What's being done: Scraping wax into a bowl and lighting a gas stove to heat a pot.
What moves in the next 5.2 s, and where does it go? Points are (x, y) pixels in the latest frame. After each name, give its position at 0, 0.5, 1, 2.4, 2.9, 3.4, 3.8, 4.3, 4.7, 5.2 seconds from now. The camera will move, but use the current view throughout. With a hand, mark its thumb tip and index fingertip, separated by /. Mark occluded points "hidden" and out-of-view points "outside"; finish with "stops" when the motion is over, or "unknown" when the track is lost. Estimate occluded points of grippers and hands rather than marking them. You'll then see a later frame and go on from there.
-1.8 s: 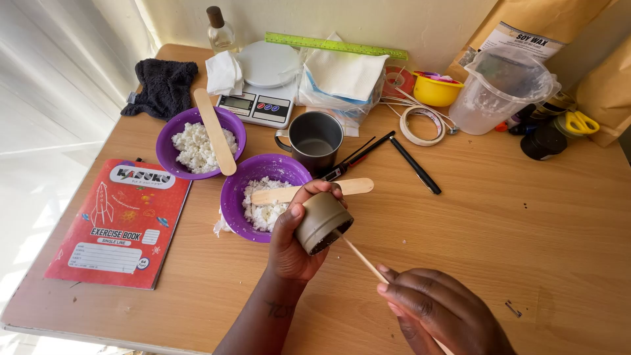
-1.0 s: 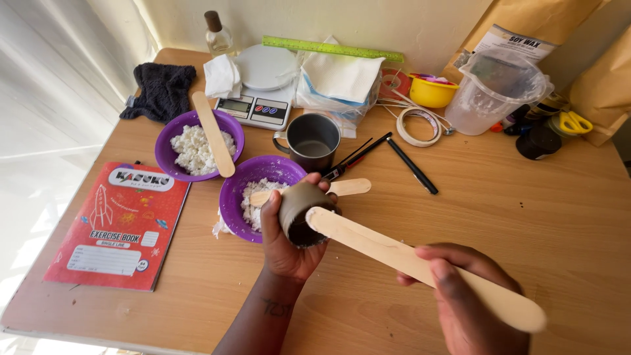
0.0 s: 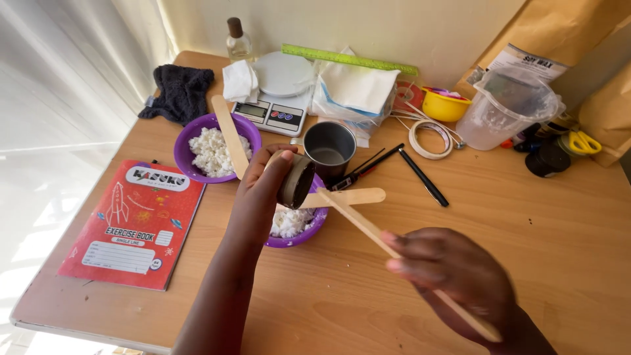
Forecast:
small round metal tin: (295, 180) (282, 183) (270, 174) (280, 186) (263, 173) (255, 174) (254, 178) (278, 187) (262, 180) (262, 169)
wide wooden craft stick: (408, 264) (363, 215) (370, 223) (365, 174) (321, 248) (299, 252) (350, 218) (297, 240) (300, 242) (347, 234)
left hand: (287, 155)/(297, 152) (266, 158)/(280, 162) (266, 161)/(259, 154) (262, 159)/(283, 167) (237, 161)/(250, 164) (223, 163)/(248, 168) (226, 155)/(243, 160) (250, 161)/(273, 164) (233, 158)/(255, 166) (232, 155)/(256, 152)
right hand: (429, 284)/(393, 266) (364, 220)/(361, 209) (381, 228)/(373, 222) (374, 166)/(374, 173) (303, 255)/(314, 249) (281, 268)/(294, 260) (334, 221)/(341, 221) (297, 265)/(300, 262) (292, 257)/(298, 255) (341, 250)/(344, 237)

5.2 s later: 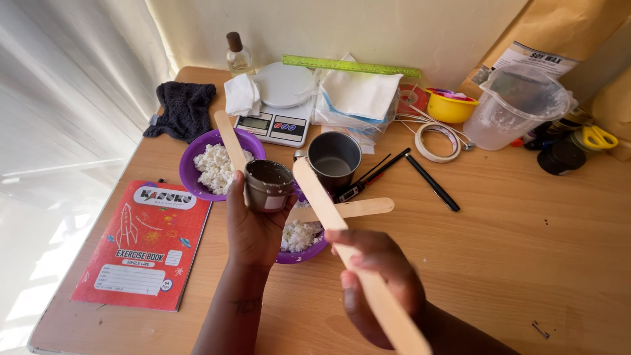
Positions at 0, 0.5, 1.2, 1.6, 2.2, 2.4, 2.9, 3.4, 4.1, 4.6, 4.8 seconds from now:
small round metal tin: (268, 185) (284, 189) (286, 189) (307, 209) (296, 208) (296, 210) (290, 205) (283, 201) (300, 204) stops
wide wooden craft stick: (359, 260) (398, 194) (393, 194) (380, 186) (389, 196) (422, 206) (387, 279) (431, 244) (383, 216) (392, 221) (380, 236)
left hand: (238, 174)/(262, 168) (288, 183)/(282, 188) (276, 180)/(284, 179) (296, 191)/(306, 206) (275, 186)/(295, 193) (273, 186)/(304, 191) (267, 185)/(286, 196) (257, 178)/(289, 183) (277, 183)/(303, 186) (277, 185)/(301, 191) (276, 185)/(299, 190)
right hand: (353, 277)/(356, 265) (420, 181)/(409, 189) (396, 184)/(393, 192) (411, 164)/(401, 175) (411, 173)/(403, 179) (430, 196)/(430, 197) (364, 274)/(363, 264) (416, 247)/(420, 227) (373, 216)/(372, 219) (378, 223)/(382, 222) (359, 243)/(363, 239)

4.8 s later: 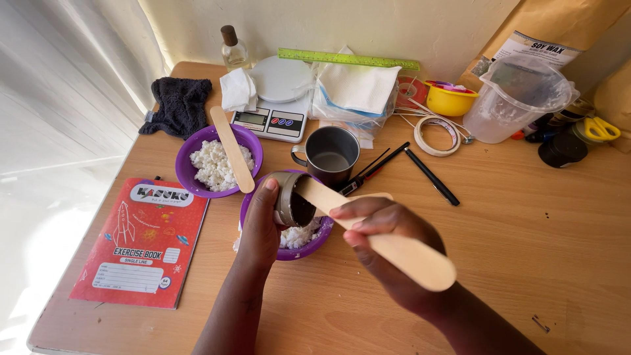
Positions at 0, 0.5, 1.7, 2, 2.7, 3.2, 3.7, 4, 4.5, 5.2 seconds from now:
small round metal tin: (294, 199) (295, 200) (287, 200) (289, 199) (289, 200) (234, 190) (290, 232) (384, 280) (410, 231) (382, 236)
wide wooden craft stick: (375, 232) (374, 236) (400, 249) (362, 273) (398, 197) (402, 188) (421, 192) (481, 183) (474, 196) (401, 214)
left hand: (272, 181)/(295, 186) (274, 182)/(293, 190) (259, 181)/(288, 179) (259, 179)/(287, 178) (266, 189)/(288, 174) (194, 191)/(217, 174) (281, 282)/(284, 198) (395, 315)/(374, 258) (422, 253)/(395, 224) (378, 228)/(369, 201)
right hand: (353, 238)/(358, 235) (353, 241)/(360, 237) (389, 255)/(386, 248) (364, 292)/(356, 297) (407, 185)/(395, 190) (423, 183)/(393, 180) (433, 187)/(399, 185) (495, 175)/(454, 172) (483, 189)/(443, 188) (389, 215)/(380, 207)

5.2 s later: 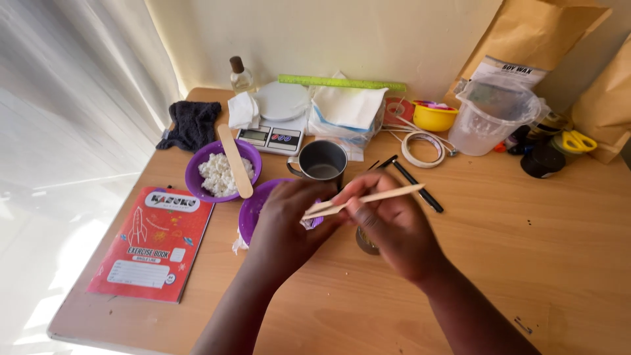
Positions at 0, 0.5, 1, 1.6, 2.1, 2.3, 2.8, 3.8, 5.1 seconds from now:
wide wooden craft stick: (363, 202) (219, 172) (212, 172) (239, 172) (233, 172) (231, 172) (232, 173) (224, 173) (227, 174)
wide wooden craft stick: (319, 207) (315, 209) (304, 208) (334, 191) (329, 198) (328, 198) (333, 195) (333, 195) (328, 204)
left hand: (347, 217)/(341, 195) (235, 169)/(246, 184) (232, 172)/(244, 174) (260, 177)/(264, 189) (253, 176)/(263, 186) (249, 174)/(260, 182) (248, 174)/(260, 181) (238, 175)/(251, 179) (241, 177)/(255, 180)
right hand: (351, 202)/(346, 197) (346, 212)/(351, 197) (320, 197)/(310, 199) (356, 184)/(356, 190) (347, 189)/(349, 196) (348, 191)/(348, 196) (352, 187)/(352, 195) (352, 188)/(353, 196) (330, 201)/(336, 204)

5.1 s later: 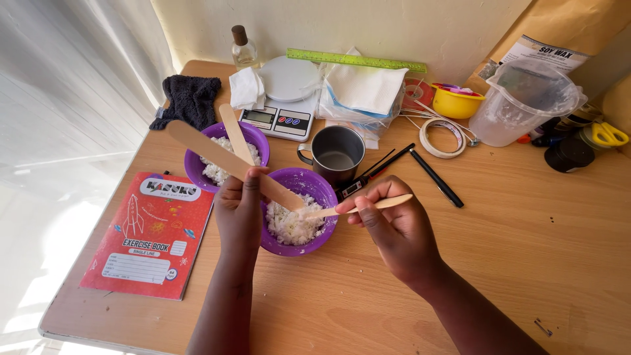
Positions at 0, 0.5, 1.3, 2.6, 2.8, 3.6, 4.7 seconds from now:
wide wooden craft stick: (235, 166) (250, 167) (246, 169) (244, 183) (232, 176) (222, 174) (208, 173)
wide wooden craft stick: (357, 208) (351, 207) (327, 219) (315, 234) (323, 223) (355, 200) (360, 191)
left hand: (251, 169)/(266, 173) (280, 176)/(282, 181) (275, 178)/(282, 183) (279, 183)/(283, 183) (267, 179)/(272, 179) (258, 170)/(254, 169) (237, 170)/(240, 172)
right hand: (358, 203)/(363, 205) (346, 222)/(356, 218) (323, 241)/(328, 235) (312, 254)/(314, 247) (317, 242)/(321, 238) (373, 198)/(376, 195) (389, 175)/(386, 180)

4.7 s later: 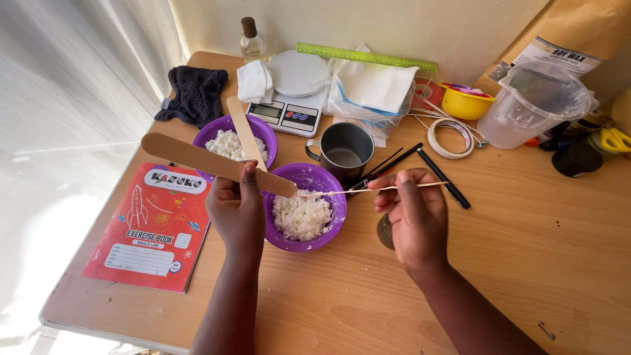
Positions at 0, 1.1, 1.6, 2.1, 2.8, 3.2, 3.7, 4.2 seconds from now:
wide wooden craft stick: (219, 166) (237, 162) (249, 162) (242, 162) (227, 164) (229, 162) (230, 169) (316, 226)
wide wooden craft stick: (373, 189) (377, 189) (379, 188) (371, 195) (380, 194) (381, 190) (361, 187) (348, 192)
left hand: (249, 164)/(251, 165) (266, 166)/(268, 168) (277, 169)/(280, 172) (267, 165)/(273, 168) (242, 164)/(251, 167) (254, 165)/(260, 170) (248, 174)/(254, 176) (309, 202)/(328, 199)
right hand: (403, 174)/(399, 179) (406, 176)/(402, 182) (411, 172)/(407, 179) (389, 181)/(389, 188) (403, 188)/(404, 191) (411, 185)/(412, 183) (385, 177)/(372, 173) (372, 189)/(391, 163)

